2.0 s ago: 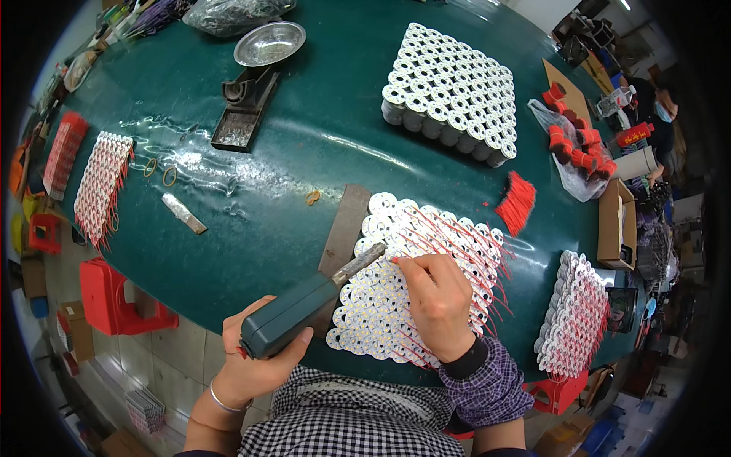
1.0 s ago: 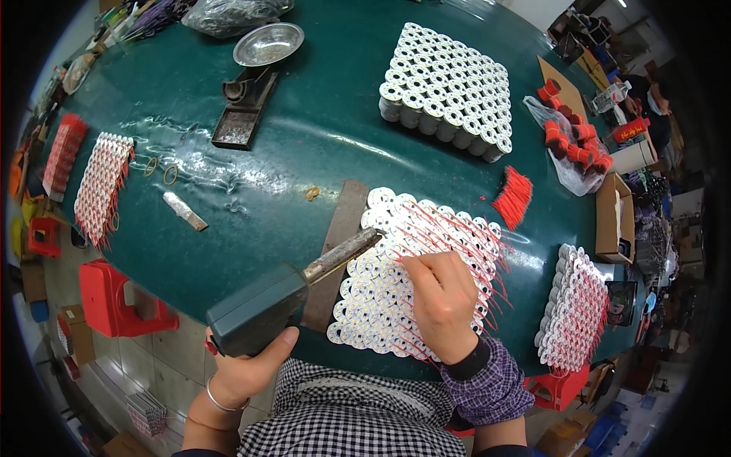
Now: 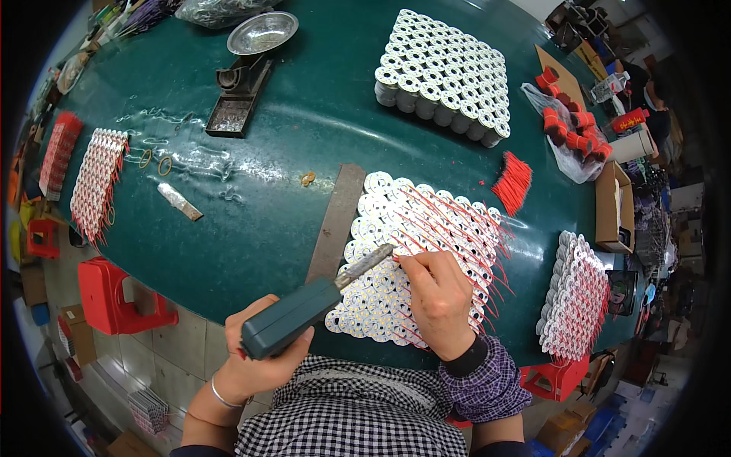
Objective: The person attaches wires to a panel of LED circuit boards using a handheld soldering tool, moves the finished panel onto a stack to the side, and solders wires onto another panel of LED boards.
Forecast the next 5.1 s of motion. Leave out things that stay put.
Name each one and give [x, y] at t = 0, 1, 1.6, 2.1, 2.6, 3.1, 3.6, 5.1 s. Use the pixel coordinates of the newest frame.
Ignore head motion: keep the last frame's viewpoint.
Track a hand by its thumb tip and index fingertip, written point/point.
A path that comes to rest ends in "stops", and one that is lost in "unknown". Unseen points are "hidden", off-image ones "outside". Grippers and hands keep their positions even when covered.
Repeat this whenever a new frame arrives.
dark green soldering gun: [308, 305] [306, 308] [281, 308] [304, 320] [313, 323] [291, 325] [301, 330] [307, 342]
small bunch of red wires: [396, 259] [387, 263] [387, 263] [393, 278] [392, 277] [393, 281] [384, 284] [389, 300]
left hand: [308, 333]/[303, 319] [305, 336]/[300, 319] [289, 341]/[282, 316] [304, 351]/[299, 330] [308, 352]/[301, 340] [294, 356]/[289, 335] [297, 356]/[291, 342] [302, 366]/[294, 356]
right hand: [411, 273]/[409, 259] [405, 276]/[398, 263] [402, 277]/[398, 265] [408, 294]/[402, 281] [406, 292]/[403, 281] [406, 297]/[401, 285] [399, 298]/[393, 287] [400, 312]/[397, 304]

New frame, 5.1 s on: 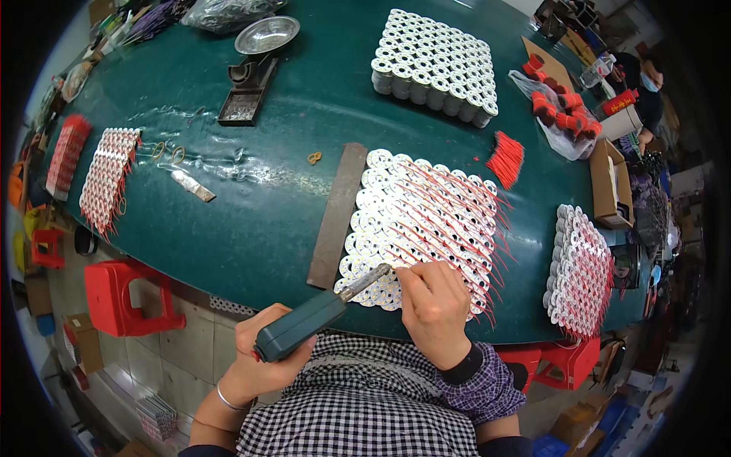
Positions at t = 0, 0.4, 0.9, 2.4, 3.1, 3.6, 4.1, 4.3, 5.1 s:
dark green soldering gun: [318, 313] [290, 300] [269, 278] [280, 278] [276, 287] [268, 297] [299, 319] [309, 320] [290, 321]
small bunch of red wires: hidden hidden hidden [504, 173] [485, 206] [462, 242] [387, 277] stops
left hand: [312, 338]/[304, 327] [301, 331]/[293, 311] [283, 323]/[268, 282] [296, 319]/[281, 285] [289, 331]/[271, 288] [278, 338]/[275, 308] [307, 351]/[300, 330] [310, 348]/[304, 331] [298, 346]/[293, 329]
right hand: [408, 282]/[404, 273] [414, 281]/[409, 271] [505, 175]/[509, 171] [506, 169]/[510, 168] [526, 202]/[525, 206] [481, 250]/[472, 243] [406, 288]/[398, 277] stops

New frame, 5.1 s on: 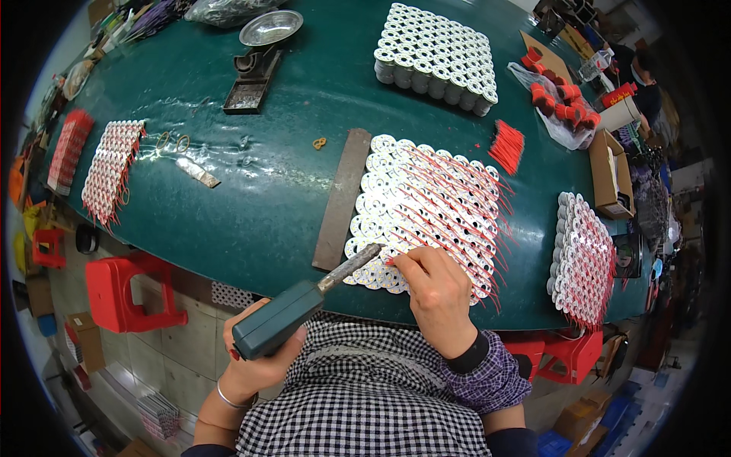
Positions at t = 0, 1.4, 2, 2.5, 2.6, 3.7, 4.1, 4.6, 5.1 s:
dark green soldering gun: [294, 306] [307, 319] [296, 324] [305, 324] [304, 324] [290, 319] [294, 319] [285, 322] [295, 319]
small bunch of red wires: [391, 262] [393, 277] [386, 282] [385, 283] [384, 283] [374, 275] stops
left hand: [302, 332]/[296, 315] [309, 344]/[304, 328] [300, 352]/[294, 331] [305, 350]/[297, 336] [302, 349]/[295, 336] [293, 347]/[286, 328] [295, 343]/[289, 328] [289, 345]/[283, 331] [296, 342]/[290, 330]
right hand: [407, 274]/[404, 261] [411, 290]/[405, 275] [403, 294]/[399, 281] [401, 292]/[395, 281] [401, 294]/[395, 280] [388, 285]/[384, 275] stops

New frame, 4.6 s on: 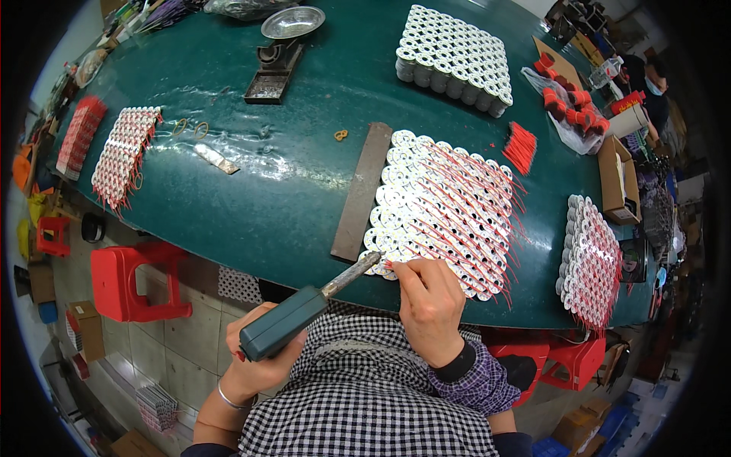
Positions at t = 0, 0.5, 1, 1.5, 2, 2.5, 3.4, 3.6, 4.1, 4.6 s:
dark green soldering gun: [299, 311] [310, 308] [291, 315] [300, 316] [281, 315] [284, 304] [293, 301] [290, 302] [303, 300] [296, 302]
small bunch of red wires: [391, 265] [391, 267] [391, 267] [382, 270] [382, 270] [391, 250] stops
right hand: [403, 277]/[398, 265] [404, 278]/[400, 266] [405, 279]/[402, 266] [397, 280]/[392, 271] [397, 280]/[392, 271] [403, 262]/[399, 254] stops

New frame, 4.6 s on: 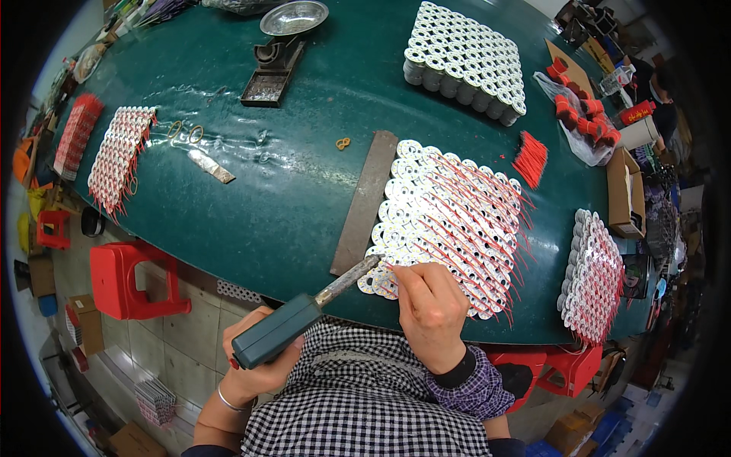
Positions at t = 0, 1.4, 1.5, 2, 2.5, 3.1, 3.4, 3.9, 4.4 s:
dark green soldering gun: [294, 318] [305, 312] [299, 314] [304, 311] [310, 312] [294, 300] [304, 297] [297, 299] [270, 283]
small bunch of red wires: [389, 267] [398, 260] [397, 259] [398, 260] [397, 260] [402, 247] [395, 243] hidden hidden
left hand: [299, 340]/[293, 327] [308, 334]/[301, 323] [304, 337]/[297, 322] [307, 333]/[302, 318] [309, 333]/[303, 322] [302, 326]/[296, 305] [308, 321]/[302, 303] [303, 323]/[298, 307] [284, 314]/[270, 284]
right hand: [401, 282]/[400, 269] [411, 272]/[406, 263] [407, 274]/[406, 264] [412, 273]/[406, 262] [406, 274]/[405, 261] [411, 263]/[408, 250] [406, 261]/[403, 246] [404, 258]/[402, 246] [476, 239]/[477, 233]

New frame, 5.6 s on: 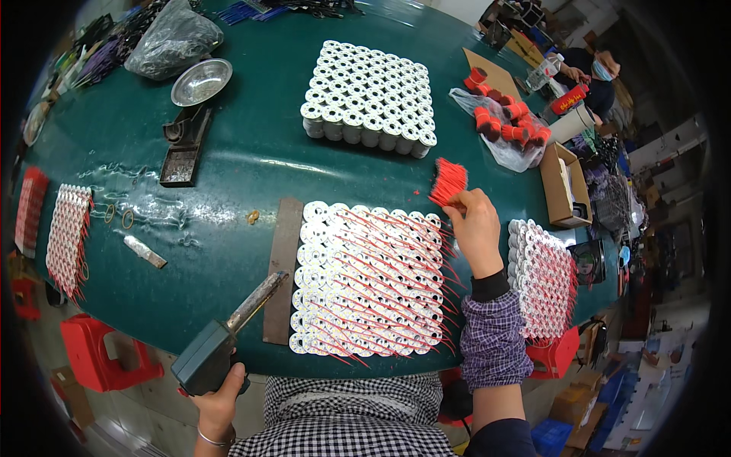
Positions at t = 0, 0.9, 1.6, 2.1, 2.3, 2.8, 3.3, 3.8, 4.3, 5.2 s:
dark green soldering gun: [218, 344] [207, 344] [216, 342] [197, 333] [134, 315] [87, 305] [142, 276] [230, 250] [266, 250] [264, 252]
small bunch of red wires: hidden hidden [452, 198] [451, 195] [440, 196] [407, 198] [368, 201] [331, 212] stops
left hand: [239, 368]/[216, 340] [229, 368]/[206, 342] [234, 364]/[213, 340] [216, 358]/[188, 330] [164, 348]/[138, 318] [120, 342]/[106, 308] [169, 321]/[146, 279] [250, 290]/[234, 276] [267, 283]/[256, 276] [263, 283]/[253, 277]
right hand: [450, 208]/[454, 206] [451, 199]/[451, 198] [456, 198]/[456, 195] [459, 195]/[456, 191] [430, 194]/[429, 192] [416, 200]/[418, 197] [384, 207]/[380, 204] [342, 220]/[340, 213] stops

